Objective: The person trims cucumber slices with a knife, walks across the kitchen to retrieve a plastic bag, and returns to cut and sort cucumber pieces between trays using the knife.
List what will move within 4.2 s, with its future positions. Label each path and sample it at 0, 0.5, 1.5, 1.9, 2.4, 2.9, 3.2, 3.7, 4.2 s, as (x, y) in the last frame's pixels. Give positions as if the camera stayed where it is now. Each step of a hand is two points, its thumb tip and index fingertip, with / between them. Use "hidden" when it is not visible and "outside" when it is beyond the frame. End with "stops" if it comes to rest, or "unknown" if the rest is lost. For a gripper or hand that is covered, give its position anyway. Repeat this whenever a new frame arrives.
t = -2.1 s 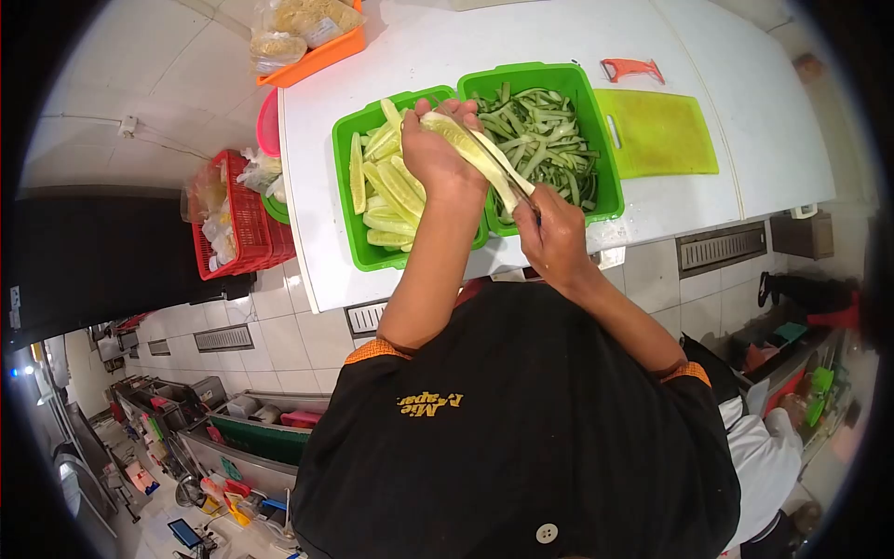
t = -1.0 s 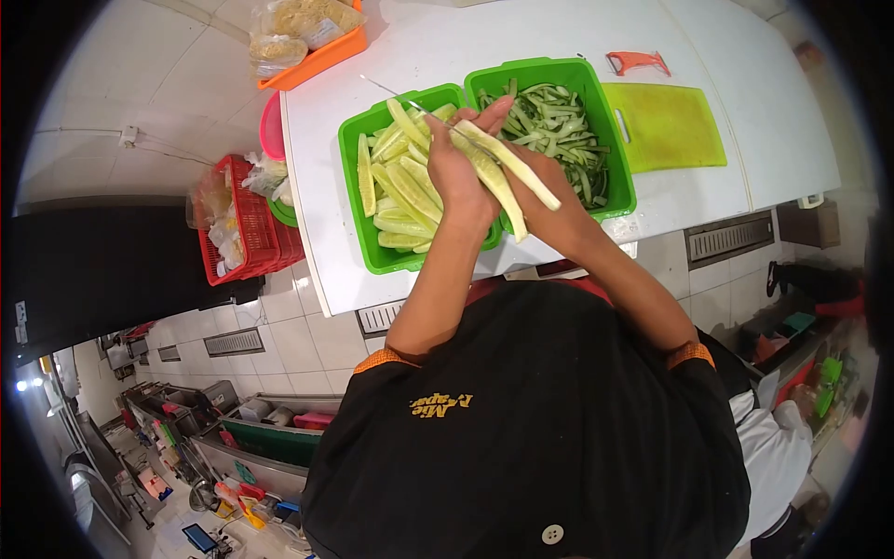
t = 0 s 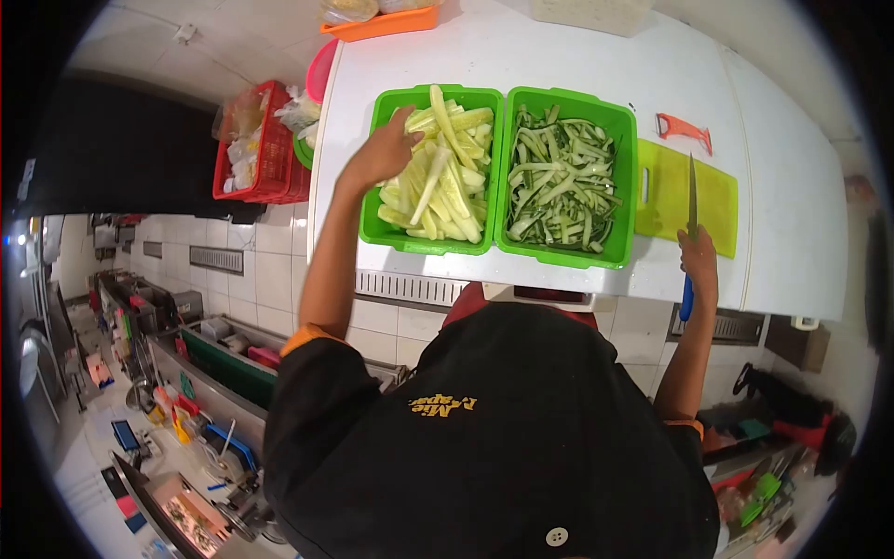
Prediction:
blue-handled knife: (691, 231) (685, 206) hidden hidden hidden hidden hidden hidden hidden
left hand: (415, 132)/(409, 106) (396, 114)/(373, 114) (239, 358)/(239, 351) (262, 375)/(268, 379) (210, 327)/(213, 325) (135, 306)/(137, 306) (149, 292)/(152, 293) (138, 281)/(141, 281) (117, 259)/(119, 259)
right hand: (681, 231)/(685, 228) (684, 220)/(692, 202) (208, 318)/(203, 320) (182, 277)/(179, 279) (123, 290)/(123, 292) (184, 235)/(189, 233) (165, 227)/(167, 225) (83, 231)/(82, 231) (64, 184)/(63, 180)

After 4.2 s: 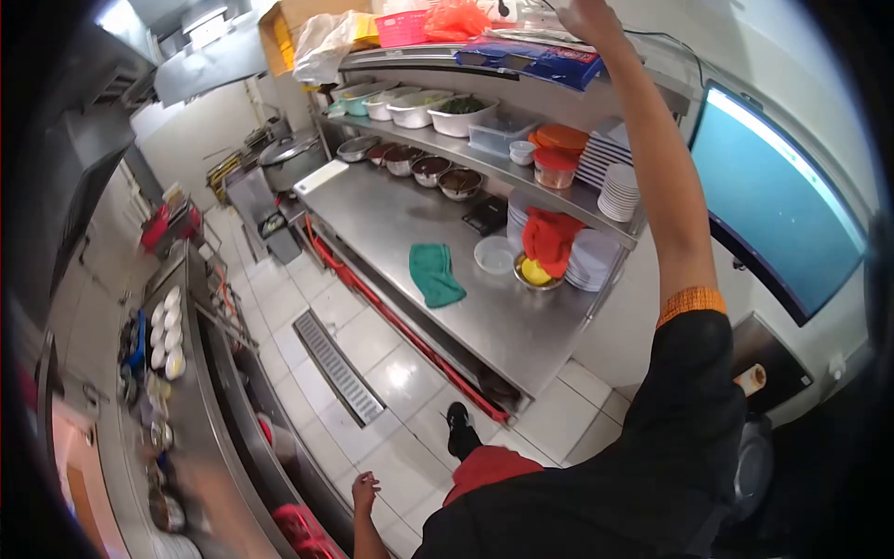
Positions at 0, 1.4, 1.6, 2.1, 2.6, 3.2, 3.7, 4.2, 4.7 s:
translucent plastic bag: hidden (523, 29) (527, 28) (548, 26) (554, 20) (528, 95) (411, 420) outside outside
left hand: (371, 473)/(372, 472) (354, 130)/(370, 137) (398, 72)/(411, 70) (533, 31)/(535, 16) (548, 33)/(537, 24) (561, 25)/(573, 17) (398, 119)/(419, 93) (575, 516)/(573, 515) outside
right hand: (554, 15)/(567, 10) (526, 30)/(540, 30) (534, 30)/(543, 28) (544, 24)/(555, 24) outside (556, 143)/(576, 117) (415, 435)/(426, 438) outside unknown

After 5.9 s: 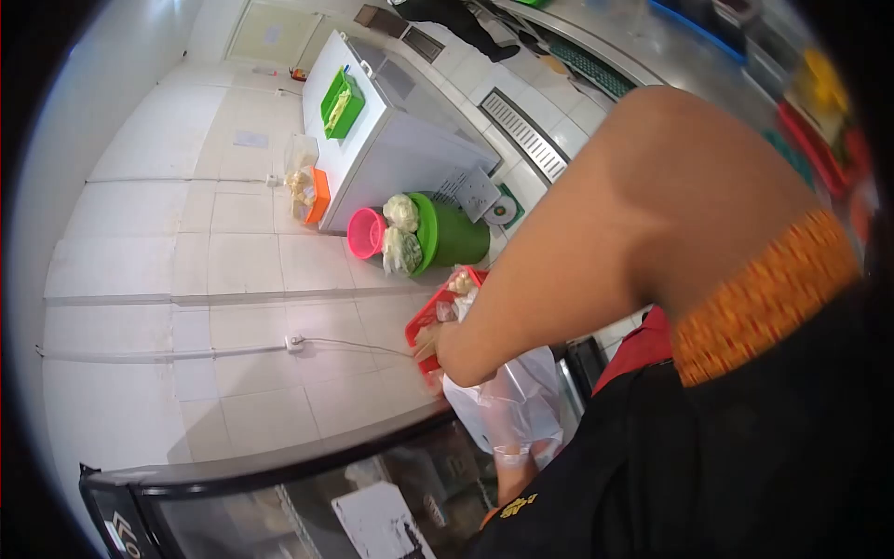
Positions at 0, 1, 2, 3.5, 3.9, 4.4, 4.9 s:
translucent plastic bag: (506, 402) hidden (341, 57) (336, 84) (334, 94) (322, 118) (312, 107)
left hand: (454, 346)/(517, 286) (338, 149)/(361, 135) (323, 71)/(336, 67) (338, 108)/(333, 120) (334, 105)/(329, 118) (345, 97)/(337, 106) (324, 100)/(318, 108)
right hand: (480, 364)/(475, 359) (379, 107)/(371, 114) (348, 51)/(348, 51) (318, 80)/(317, 84) (327, 90)/(327, 89) (315, 116)/(316, 116) (300, 97)/(303, 103)

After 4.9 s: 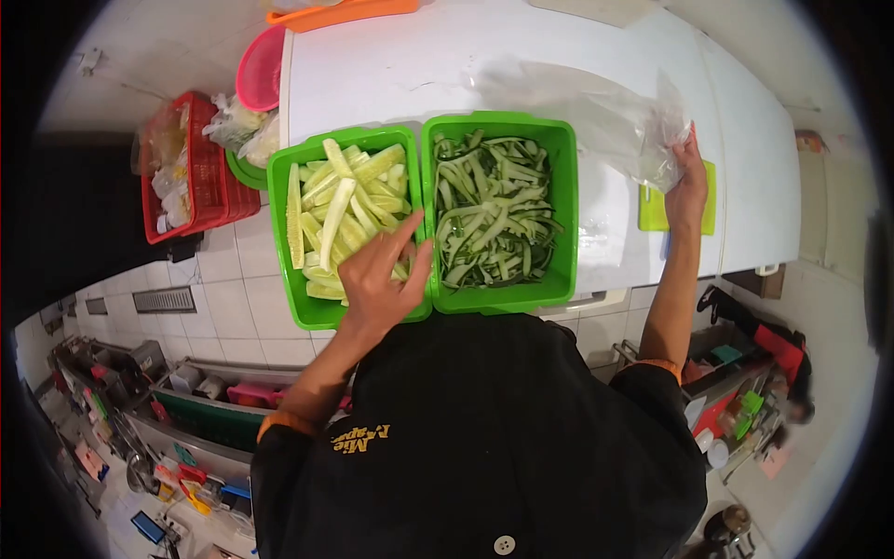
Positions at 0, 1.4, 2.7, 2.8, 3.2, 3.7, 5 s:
translucent plastic bag: (608, 123) (503, 275) (498, 275) (519, 306) (490, 331) (493, 308) (413, 189)
green tray of peeled cucumber slices: (349, 224) (354, 243) stops
left hand: (430, 249)/(416, 210) (401, 244)/(459, 230) (434, 292)/(450, 244) (426, 299)/(445, 254) (340, 262)/(382, 220) (353, 204)/(349, 167) (385, 268)/(390, 241)
right hand: (691, 139)/(670, 117) (618, 286)/(626, 204) (552, 243)/(533, 246) (585, 242)/(572, 249) (624, 317)/(583, 319) (661, 350)/(640, 348) (513, 235)/(512, 206)

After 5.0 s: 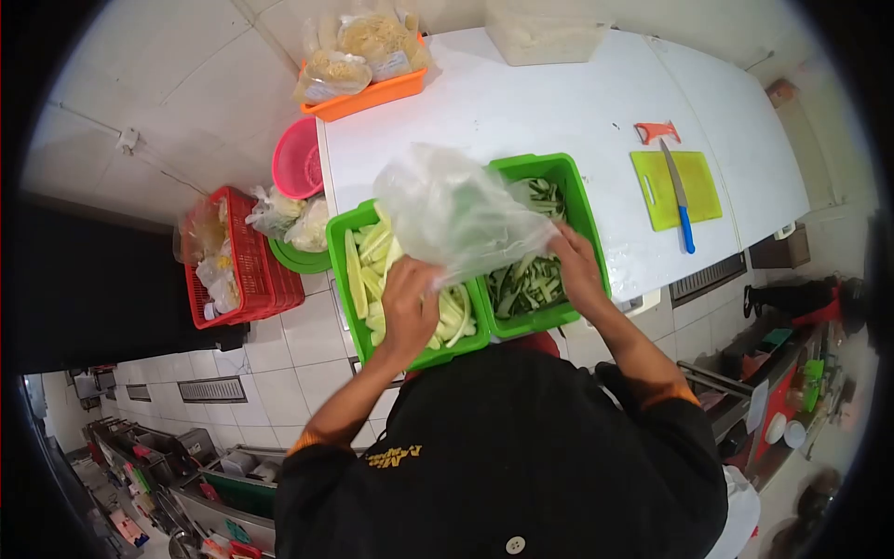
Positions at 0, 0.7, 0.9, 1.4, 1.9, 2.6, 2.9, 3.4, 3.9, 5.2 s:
blue-handled knife: (677, 193) (677, 193) (677, 193) (677, 193) (677, 193) (675, 181) (675, 203) (678, 214) (527, 194) (530, 221)
translucent plastic bag: (458, 217) (475, 263) (494, 237) (621, 165) (606, 160) stops
peeled cucumber wedge: hidden hidden hidden hidden hidden hidden hidden hidden (372, 284) (514, 257)
left hand: (444, 291)/(445, 270) (378, 289)/(370, 277) (376, 226)/(372, 217) (559, 125)/(582, 106) (570, 118)/(588, 115) (573, 158)/(574, 146) (594, 173)/(594, 163) (457, 151)/(443, 146) (402, 264)/(387, 262) (508, 229)/(518, 226)
right hand: (543, 238)/(536, 219) (603, 211)/(565, 200) (605, 244)/(593, 239) (656, 208)/(672, 189) (608, 170)/(604, 155) (686, 182)/(690, 172) (681, 227)/(688, 210) (672, 237)/(657, 238) (517, 219)/(505, 232) (533, 225)/(538, 245)

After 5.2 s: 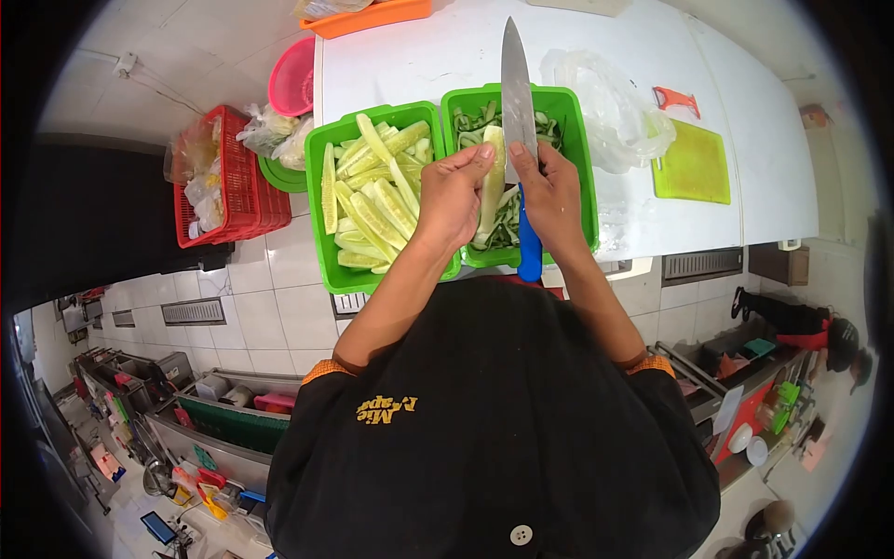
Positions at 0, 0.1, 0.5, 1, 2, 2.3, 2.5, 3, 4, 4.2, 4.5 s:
blue-handled knife: (521, 154) (517, 154) (516, 173) (511, 176) (482, 164) (485, 186) (551, 183) (580, 149) (708, 110) (710, 100) (670, 125)
peeled cucumber wedge: (492, 179) (489, 179) (492, 192) (470, 194) (501, 116) (512, 104) (495, 114) (538, 148) (640, 96) (647, 90) (619, 122)
left hand: (487, 147)/(501, 148) (488, 145)/(499, 146) (496, 162)/(505, 166) (498, 147)/(507, 160) (401, 96)/(502, 96) (414, 79)/(512, 81) (431, 87)/(500, 90) (530, 157)/(532, 133) (532, 196)/(532, 190) (527, 205)/(523, 198) (467, 181)/(468, 170)
right hand: (516, 146)/(520, 170) (512, 149)/(510, 165) (513, 174)/(506, 171) (506, 178)/(495, 173) (490, 169)/(470, 160) (488, 208)/(477, 197) (541, 219)/(544, 202) (551, 144)/(563, 148) (673, 82)/(681, 83) (670, 76)/(682, 76) (628, 130)/(646, 120)

